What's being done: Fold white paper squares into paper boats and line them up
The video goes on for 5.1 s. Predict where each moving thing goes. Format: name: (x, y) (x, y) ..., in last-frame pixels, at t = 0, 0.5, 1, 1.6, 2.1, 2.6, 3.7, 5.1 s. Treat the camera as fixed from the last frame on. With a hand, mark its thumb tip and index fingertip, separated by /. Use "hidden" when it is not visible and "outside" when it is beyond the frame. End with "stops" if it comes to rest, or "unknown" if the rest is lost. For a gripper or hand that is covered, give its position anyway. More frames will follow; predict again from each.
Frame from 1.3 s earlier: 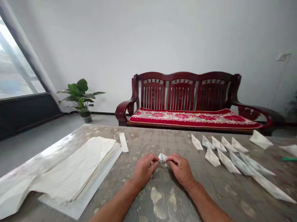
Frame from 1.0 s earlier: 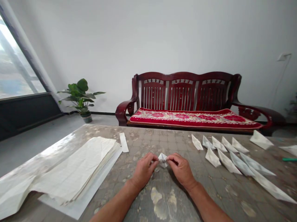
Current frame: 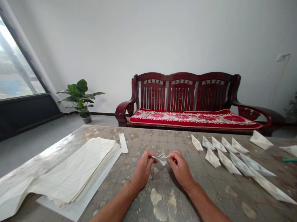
small white paper boat: (162, 158) (159, 159) (157, 157) (161, 158) (161, 160) (162, 161) (165, 171) (166, 170)
left hand: (153, 157)/(156, 158) (155, 154)/(152, 156) (155, 153)/(152, 156) (159, 158)/(155, 156) (157, 163)/(160, 160) (162, 165)/(161, 167) (167, 174)/(168, 166) (164, 167)/(165, 162)
right hand: (169, 159)/(169, 161) (166, 160)/(166, 162) (169, 160)/(164, 160) (169, 161)/(168, 163) (168, 162)/(168, 163) (168, 164)/(166, 159) (173, 170)/(171, 174) (169, 173)/(167, 160)

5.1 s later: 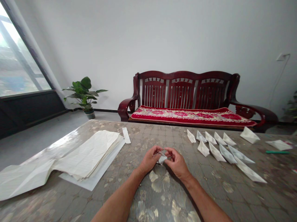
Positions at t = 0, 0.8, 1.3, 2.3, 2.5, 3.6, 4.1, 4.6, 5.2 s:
small white paper boat: (162, 157) (161, 155) (165, 152) (164, 154) (162, 151) (166, 152) (166, 152) (165, 148) (162, 149)
left hand: (161, 155)/(162, 151) (161, 150)/(161, 149) (162, 150)/(166, 147) (163, 151)/(163, 151) (162, 149)/(159, 150) (167, 155)/(167, 152) (165, 151)/(167, 150) (165, 152)/(165, 148) (166, 152)/(164, 145)
right hand: (165, 159)/(164, 150) (167, 160)/(162, 152) (169, 153)/(168, 155) (168, 153)/(168, 154) (170, 152)/(170, 153) (171, 150)/(172, 155) (171, 150)/(171, 154) (169, 153)/(171, 155) (167, 156)/(166, 157)

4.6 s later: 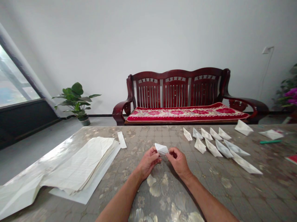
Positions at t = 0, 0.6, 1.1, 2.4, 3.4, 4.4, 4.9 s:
left hand: (161, 154)/(162, 149) (162, 154)/(161, 147) (163, 156)/(158, 154) (163, 152)/(164, 157) (162, 153)/(163, 155) (165, 155)/(164, 157) (165, 154)/(162, 157)
right hand: (166, 154)/(168, 156) (164, 158)/(163, 159) (161, 160)/(159, 162) (169, 154)/(170, 154) (168, 153)/(165, 153) stops

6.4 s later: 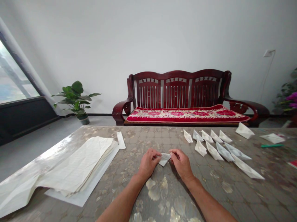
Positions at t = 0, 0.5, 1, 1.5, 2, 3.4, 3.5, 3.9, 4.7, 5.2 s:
small white paper boat: (164, 159) (164, 159) (164, 160) (163, 158) (163, 156) (163, 156) (163, 157) (162, 157) (160, 153) (160, 155)
left hand: (159, 158)/(162, 156) (161, 159)/(162, 161) (157, 152)/(160, 157) (155, 151)/(158, 153) (156, 151)/(160, 153) (160, 156)/(161, 151) (160, 157)/(162, 153) (160, 158)/(162, 157) (156, 151)/(156, 153) (158, 150)/(157, 155)
right hand: (171, 153)/(169, 153) (171, 154)/(168, 154) (171, 153)/(169, 153) (172, 153)/(169, 152) (172, 152)/(170, 152) (171, 155)/(168, 154) (171, 155)/(168, 155) (169, 156)/(167, 157) (168, 160)/(165, 152) (165, 160)/(164, 159)

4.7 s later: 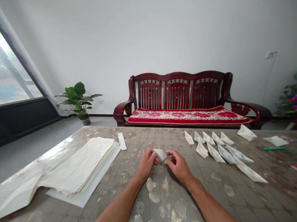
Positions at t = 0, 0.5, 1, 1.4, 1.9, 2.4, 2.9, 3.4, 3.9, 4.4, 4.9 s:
small white paper boat: (161, 155) (161, 156) (163, 159) (163, 159) (163, 157) (162, 156) (165, 156) (164, 159) (164, 159) (164, 157) (145, 148)
left hand: (157, 152)/(157, 154) (159, 151)/(158, 156) (163, 156)/(158, 158) (163, 156)/(158, 158) (162, 156)/(159, 157) (163, 159)/(159, 157) (164, 159)/(158, 158) (163, 161)/(163, 160) (162, 160)/(162, 163) (161, 156)/(160, 159) (150, 147)/(149, 150)
right hand: (169, 162)/(166, 154) (166, 161)/(164, 160) (167, 160)/(168, 163) (167, 159)/(168, 163) (167, 159)/(168, 163) (166, 161)/(164, 164) (167, 159)/(165, 155) (167, 160)/(166, 162) (166, 158)/(164, 160) (171, 154)/(168, 157) (171, 154)/(169, 155)

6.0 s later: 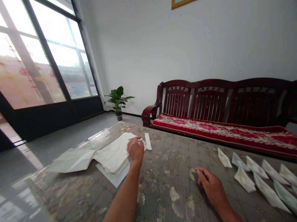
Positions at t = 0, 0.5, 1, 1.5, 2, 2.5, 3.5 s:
small white paper boat: (140, 141) (135, 142) (125, 136) stops
white paper sheet: (116, 150) (116, 150) (123, 151) (141, 140) (175, 170) (179, 162) (181, 164)
left hand: (140, 141)/(140, 138) (134, 147)/(133, 146) (130, 141)/(128, 139) (150, 143)/(151, 145) (190, 191)/(193, 186) (154, 166)/(164, 157) (159, 161)/(159, 161)
right hand: (198, 171)/(195, 172) (197, 171)/(194, 172) (195, 172)/(192, 173) (197, 171)/(194, 169) (204, 182)/(194, 173) (201, 178)/(200, 181) (207, 173)/(207, 176)

